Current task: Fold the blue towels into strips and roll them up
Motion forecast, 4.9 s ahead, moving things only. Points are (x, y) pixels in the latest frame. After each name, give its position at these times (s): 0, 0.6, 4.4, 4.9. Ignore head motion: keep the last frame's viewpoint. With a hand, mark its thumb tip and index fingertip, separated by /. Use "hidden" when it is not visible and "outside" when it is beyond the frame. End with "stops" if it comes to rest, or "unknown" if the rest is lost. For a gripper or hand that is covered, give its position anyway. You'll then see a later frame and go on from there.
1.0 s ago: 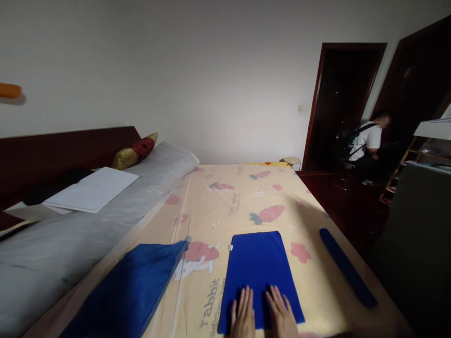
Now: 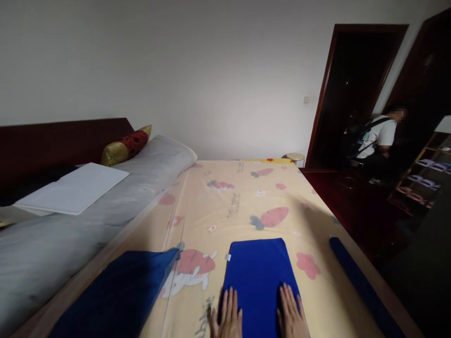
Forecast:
left hand: (238, 312)/(238, 292) (241, 269)/(242, 254) outside outside
right hand: (277, 310)/(279, 289) (270, 268)/(273, 254) outside/(310, 333) outside

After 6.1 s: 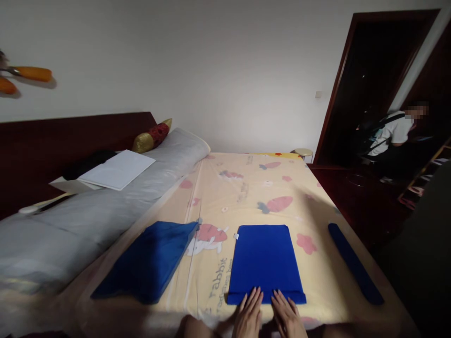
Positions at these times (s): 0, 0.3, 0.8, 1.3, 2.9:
right hand: (277, 316)/(270, 299) (303, 311)/(298, 296) (302, 298)/(301, 294) (284, 306)/(277, 292) (282, 288)/(283, 272)

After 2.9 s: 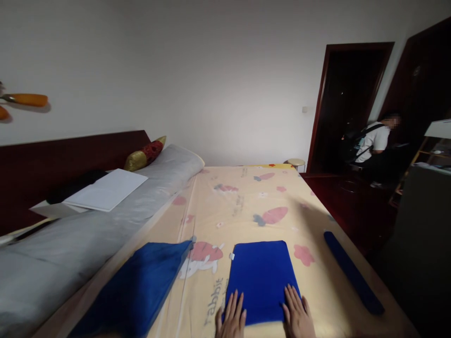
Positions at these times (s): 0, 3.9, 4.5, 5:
left hand: (241, 313)/(243, 294) (239, 310)/(247, 293) (238, 309)/(247, 288) (232, 306)/(235, 289)
right hand: (283, 307)/(282, 288) (282, 307)/(276, 295) (275, 302)/(272, 287) (292, 296)/(289, 281)

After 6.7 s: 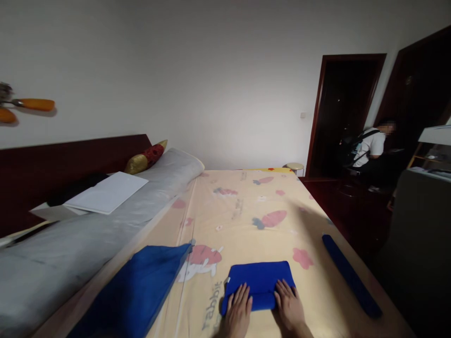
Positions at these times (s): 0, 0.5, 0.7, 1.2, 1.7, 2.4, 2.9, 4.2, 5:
left hand: (249, 303)/(251, 288) (247, 299)/(251, 285) (240, 302)/(243, 288) (257, 300)/(260, 285) (238, 291)/(239, 274) (240, 283)/(241, 269) (234, 312)/(241, 294) (226, 318)/(235, 295) (238, 300)/(234, 283)

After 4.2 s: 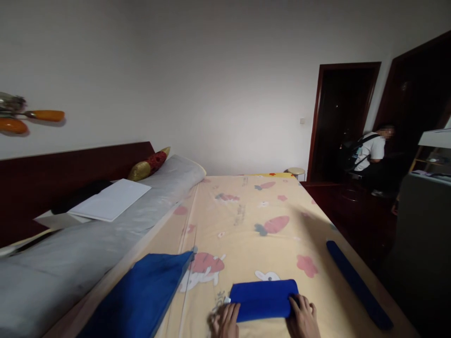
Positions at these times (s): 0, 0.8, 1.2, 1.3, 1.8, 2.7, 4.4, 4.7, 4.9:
royal blue towel with white tag: (263, 300) (263, 302) (263, 301) (265, 298) (263, 301) (269, 290) (341, 247) (334, 263) (336, 268)
left hand: (230, 331)/(238, 305) (242, 310)/(238, 292) unknown
right hand: (294, 317)/(288, 299) (289, 318)/(286, 291) (295, 318)/(288, 302) (296, 312)/(288, 300) (269, 317)/(263, 290) (286, 287)/(285, 275) (342, 229)/(348, 224) (349, 272)/(352, 268) unknown

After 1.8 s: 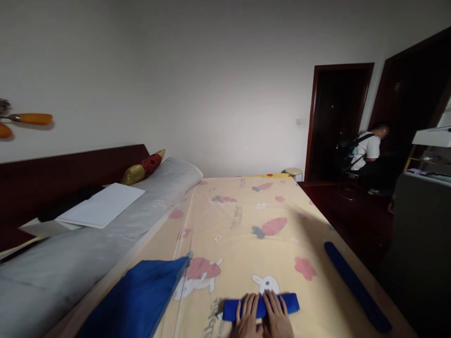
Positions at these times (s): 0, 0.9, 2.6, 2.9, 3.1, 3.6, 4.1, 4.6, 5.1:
royal blue towel with white tag: (261, 306) (267, 297) (339, 250) (332, 265) (334, 270) (338, 286) (338, 282) (337, 287) (337, 287)
lighter blue towel: (136, 298) (136, 298) (136, 298) (136, 298) (136, 298) (133, 304) (129, 310) (178, 313) (282, 320)
left hand: (257, 324)/(259, 295) (245, 316)/(245, 300) unknown
right hand: (267, 322)/(261, 295) (284, 291)/(283, 278) (339, 230)/(345, 225) (347, 274)/(350, 270) unknown

